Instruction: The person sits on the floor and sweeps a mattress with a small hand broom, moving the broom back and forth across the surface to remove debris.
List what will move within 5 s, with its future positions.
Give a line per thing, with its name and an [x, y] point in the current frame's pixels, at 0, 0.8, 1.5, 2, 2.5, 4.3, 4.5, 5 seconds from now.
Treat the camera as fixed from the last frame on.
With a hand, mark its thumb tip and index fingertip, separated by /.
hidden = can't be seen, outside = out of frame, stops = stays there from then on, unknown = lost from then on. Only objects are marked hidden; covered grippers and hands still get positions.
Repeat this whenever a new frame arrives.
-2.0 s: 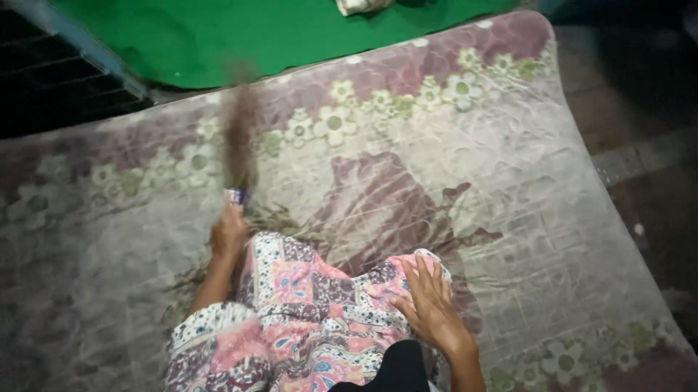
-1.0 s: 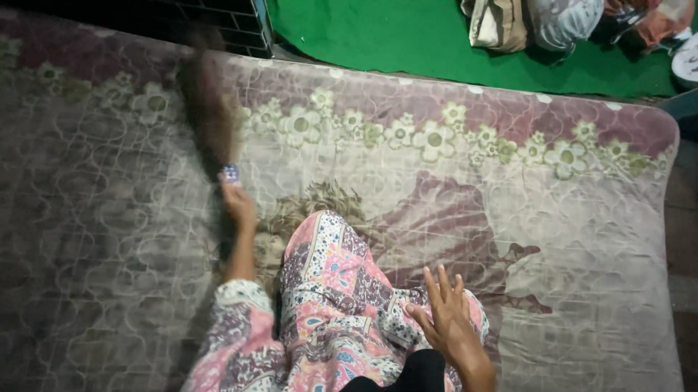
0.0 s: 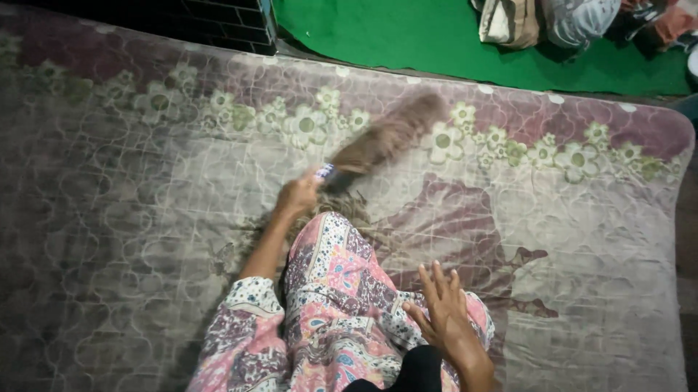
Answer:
brown feather hand broom: [380, 139] [449, 248] [498, 153] [585, 265] [616, 351] [594, 226] [592, 285] [607, 332]
left hand: [313, 178]/[313, 165] [374, 228]/[392, 220] [459, 204]/[462, 188] [500, 262]/[498, 255] [543, 304]/[536, 301] [512, 234]/[521, 229] [520, 241]/[540, 241] [549, 270]/[553, 269]
right hand: [406, 309]/[421, 268] [458, 345]/[480, 313] [488, 366]/[515, 341] [522, 372]/[546, 353] [525, 372]/[553, 354] unknown

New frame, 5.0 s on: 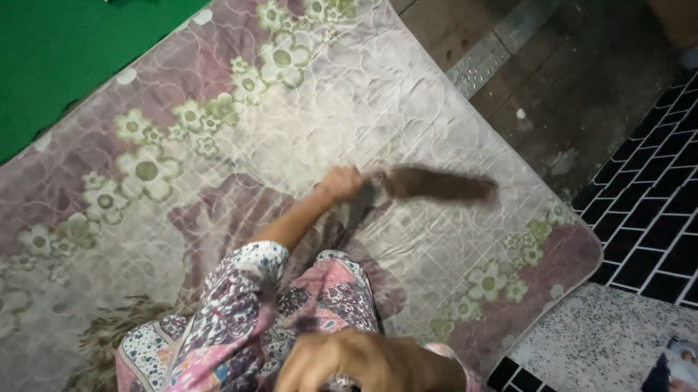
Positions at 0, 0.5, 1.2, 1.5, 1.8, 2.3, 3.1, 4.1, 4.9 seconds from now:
brown feather hand broom: [431, 184] [314, 180] [159, 269] [186, 291] outside outside outside outside [216, 260]
left hand: [357, 176]/[360, 172] [230, 220]/[240, 198] [108, 332]/[106, 308] [118, 370]/[115, 339] outside outside outside outside [152, 336]/[151, 311]
right hand: outside/[310, 382] [352, 316]/[346, 300] outside outside outside outside outside outside outside

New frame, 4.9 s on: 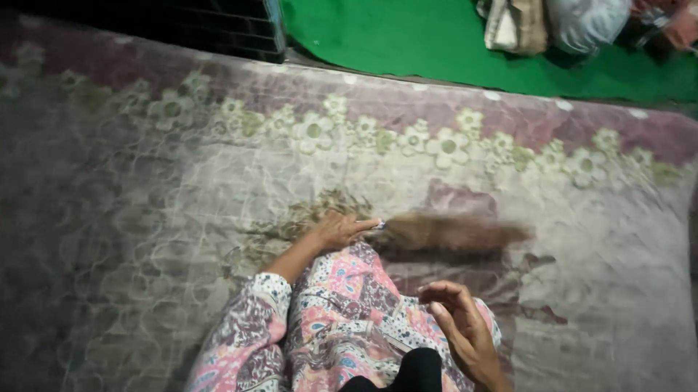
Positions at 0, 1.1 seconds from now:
brown feather hand broom: [449, 233] [546, 269]
left hand: [361, 232]/[375, 218] [451, 246]/[476, 243]
right hand: [437, 308]/[429, 292] [552, 372]/[551, 342]

